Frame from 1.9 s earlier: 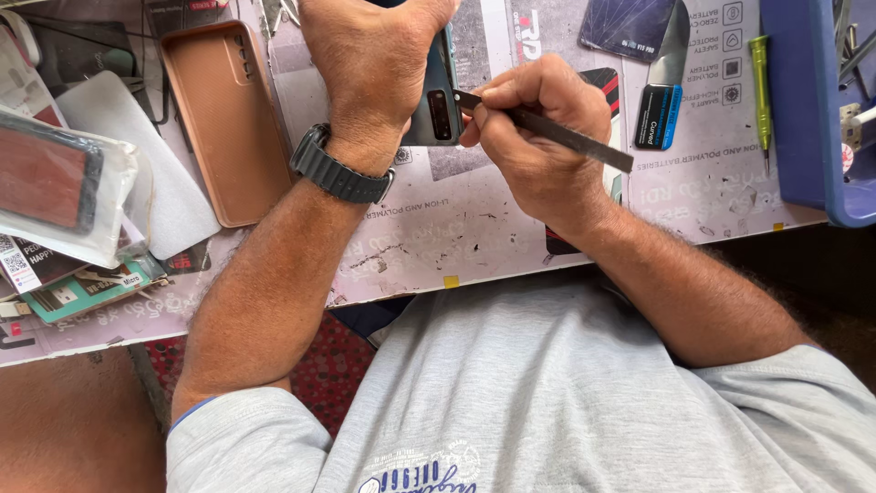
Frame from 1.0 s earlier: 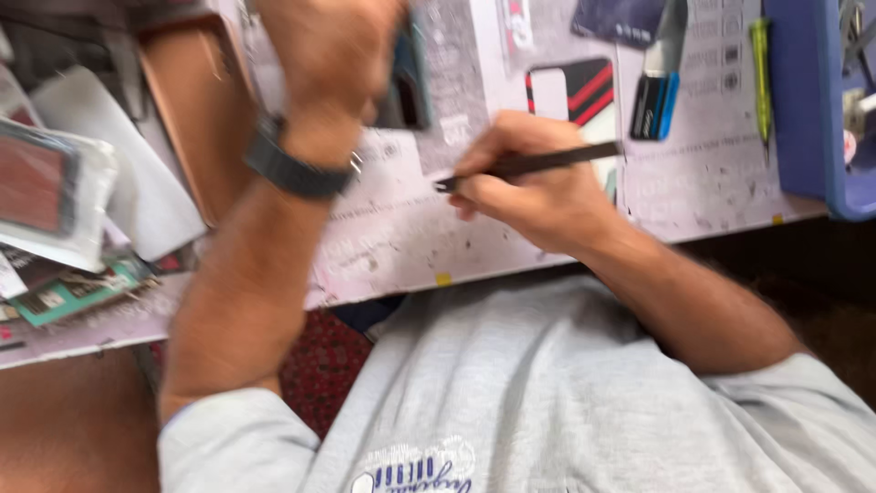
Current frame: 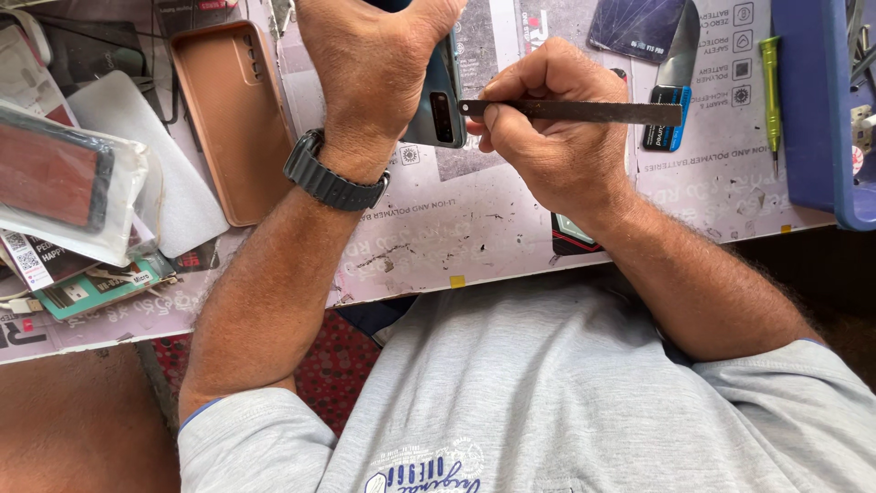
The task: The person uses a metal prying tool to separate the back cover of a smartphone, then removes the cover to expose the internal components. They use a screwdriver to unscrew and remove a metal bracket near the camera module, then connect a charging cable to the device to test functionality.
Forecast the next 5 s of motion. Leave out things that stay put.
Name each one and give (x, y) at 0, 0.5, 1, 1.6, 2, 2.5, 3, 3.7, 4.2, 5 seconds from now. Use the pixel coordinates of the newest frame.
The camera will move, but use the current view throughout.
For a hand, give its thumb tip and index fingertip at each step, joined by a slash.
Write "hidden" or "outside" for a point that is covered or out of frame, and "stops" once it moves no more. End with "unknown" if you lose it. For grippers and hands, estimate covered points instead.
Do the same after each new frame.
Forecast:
flat metal prying strip: (572, 111) (570, 91) (558, 53) (565, 81) (562, 99) (547, 63) (551, 119) (542, 158) (527, 154) (551, 119)
left hand: outside/(427, 11) outside/(425, 13) (470, 7)/(438, 14) (477, 11)/(441, 17) (476, 2)/(438, 16) (481, 13)/(448, 23) (481, 4)/(447, 17) (476, 7)/(440, 38) outside/(434, 18) (454, 8)/(455, 21)
right hand: (500, 96)/(498, 98) (487, 99)/(494, 111) (494, 102)/(471, 107) (486, 109)/(473, 123) (480, 113)/(478, 132) (494, 110)/(473, 117) (479, 119)/(475, 140) (482, 131)/(474, 144) (463, 177)/(455, 193) (471, 116)/(474, 130)

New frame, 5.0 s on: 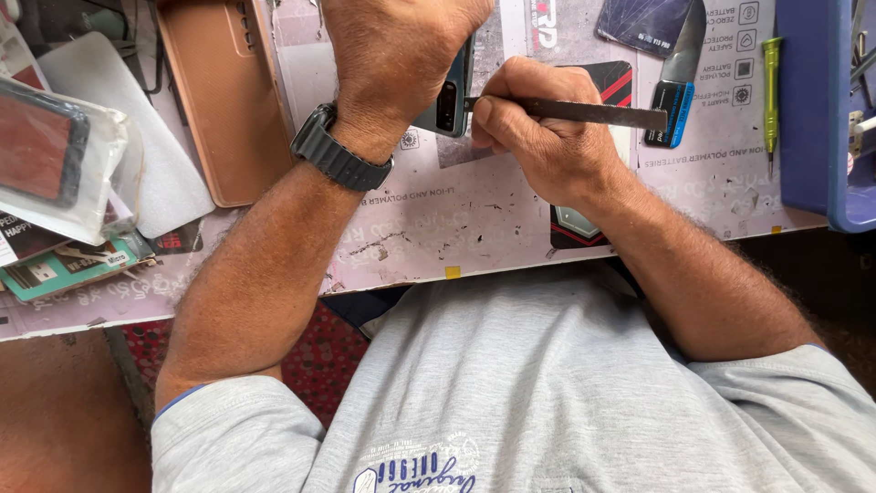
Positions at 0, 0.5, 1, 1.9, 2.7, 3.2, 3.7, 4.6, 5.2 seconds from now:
smartphone body: (446, 58) (452, 67) (457, 44) (439, 44) (453, 49) (464, 53) (595, 26) (519, 46) (526, 45)
blue phone back cover: (438, 58) (444, 64) (448, 44) (432, 44) (443, 46) (453, 47) (530, 46) (508, 45) (502, 40)
flat metal prying strip: (567, 111) (558, 83) (509, 192) (551, 132) (553, 139) (633, 66) (527, 146) stops
left hand: outside/(469, 6) (493, 14)/(474, 38) outside/(451, 14) outside/(442, 1) unknown
right hand: (483, 104)/(485, 120) (478, 110)/(470, 117) (446, 176)/(443, 175) (477, 106)/(476, 115) (486, 114)/(479, 130) (538, 73)/(531, 93) outside/(586, 42) (535, 142)/outside (542, 139)/outside

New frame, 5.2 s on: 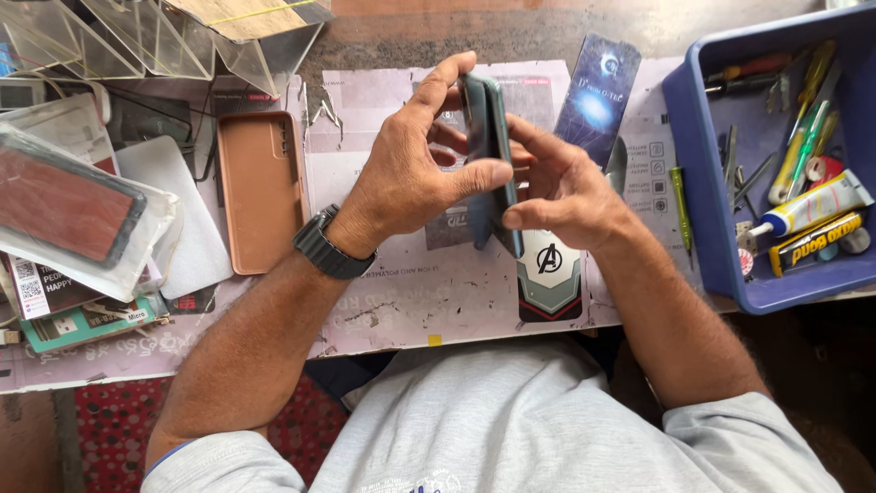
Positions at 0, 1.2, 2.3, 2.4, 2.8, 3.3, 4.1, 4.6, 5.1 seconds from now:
smartphone body: (497, 157) (503, 170) (506, 160) (509, 150) (502, 140) (503, 147) (492, 127) (474, 130) (471, 128)
blue phone back cover: (480, 153) (491, 169) (506, 158) (509, 148) (502, 138) (503, 145) (465, 114) (452, 121) (453, 121)
purple printed plastic card: (597, 104) (597, 104) (597, 104) (597, 104) (597, 104) (597, 104) (597, 104) (574, 129) (574, 130)
left hand: (503, 170)/(469, 57) (468, 123)/(472, 84) (481, 191)/(508, 106) (473, 185)/(500, 102) (463, 163)/(495, 96) (475, 201)/(496, 106) (480, 177)/(451, 102) (481, 164)/(432, 76) (485, 162)/(430, 72)
right hand: (511, 219)/(490, 117) (524, 218)/(489, 128) (599, 102)/(497, 162) (620, 110)/(511, 147) (587, 137)/(547, 90) (538, 212)/(560, 87) (564, 119)/(628, 106) (552, 130)/(601, 102) (560, 132)/(597, 110)

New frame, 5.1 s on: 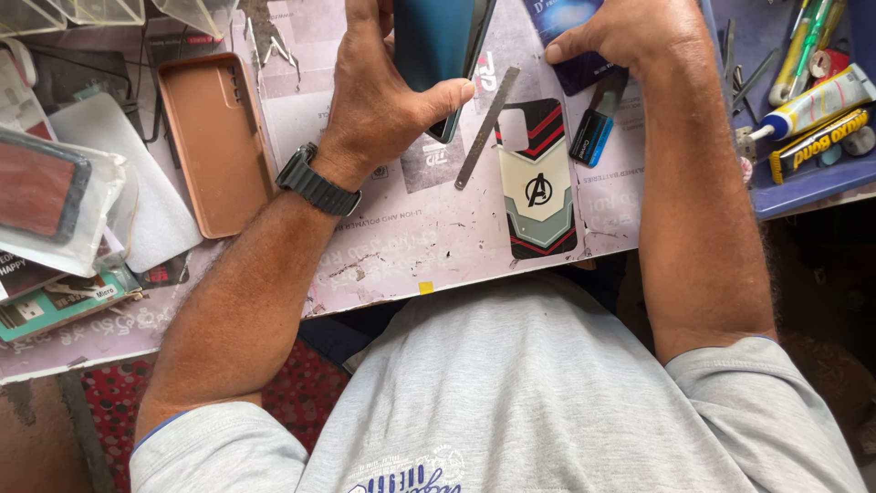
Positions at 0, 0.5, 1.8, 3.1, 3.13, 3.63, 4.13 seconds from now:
smartphone body: (456, 48) (447, 34) (436, 53) (419, 55) (419, 55) (445, 71) (433, 64)
blue phone back cover: (435, 41) (438, 27) (438, 53) (423, 52) (423, 53) (451, 68) (471, 96)
purple printed plastic card: (572, 30) (534, 12) (498, 57) (465, 70) (465, 71) (441, 83) (405, 140)
left hand: (474, 89)/outside (464, 91)/(406, 11) (386, 6)/(444, 28) (374, 2)/(420, 20) (375, 6)/(420, 23) (404, 33)/(450, 43) (396, 21)/(444, 50)
right hand: (552, 56)/(591, 28) (540, 21)/outside (502, 58)/(501, 62) (493, 79)/(489, 67) (492, 81)/(488, 70) (488, 99)/(472, 87) (480, 128)/(470, 124)

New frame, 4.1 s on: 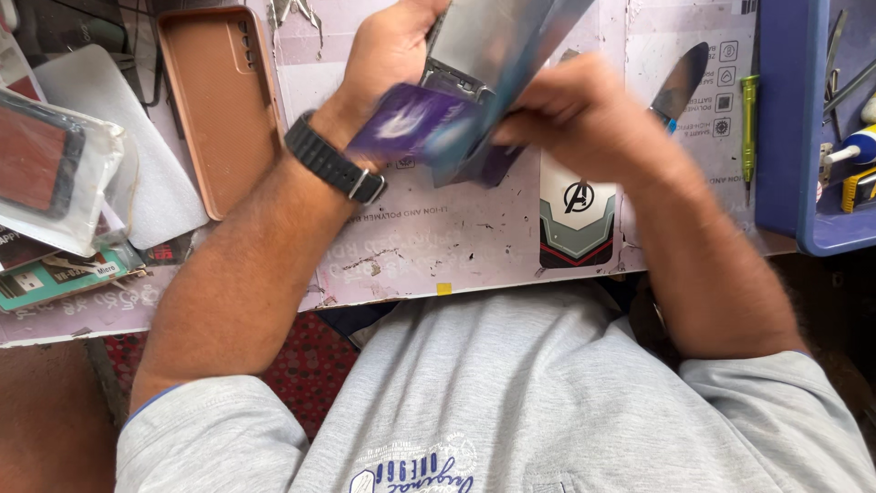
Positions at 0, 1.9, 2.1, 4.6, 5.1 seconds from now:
smartphone body: (472, 34) hidden (451, 110) (453, 170) (453, 170)
blue phone back cover: (513, 75) (469, 266) (471, 261) hidden (490, 14)
flat metal prying strip: (516, 152) (516, 152) (516, 152) (536, 129) hidden
purple printed plastic card: (431, 130) (672, 27) stops
right hand: (518, 115)/(508, 109) (499, 287)/(477, 208) (505, 278)/(475, 199) (523, 137)/(526, 118) (542, 56)/(550, 20)

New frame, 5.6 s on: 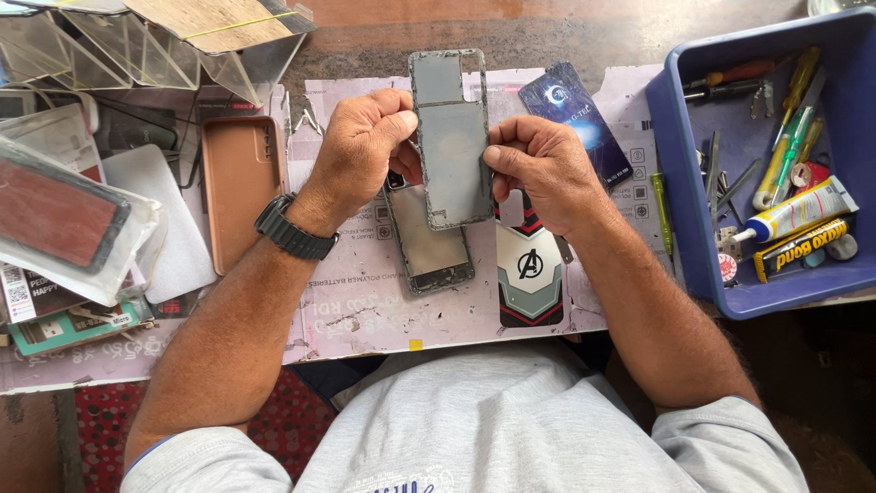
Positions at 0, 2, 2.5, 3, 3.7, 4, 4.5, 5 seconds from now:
smartphone body: (426, 223) (426, 223) (441, 205) (463, 206) (463, 203) (474, 215) (485, 209) (486, 215)
blue phone back cover: (452, 138) hidden (326, 150) stops
right hand: (487, 150)/(480, 147) (462, 184)/(459, 139) (463, 172)/(478, 154) unknown

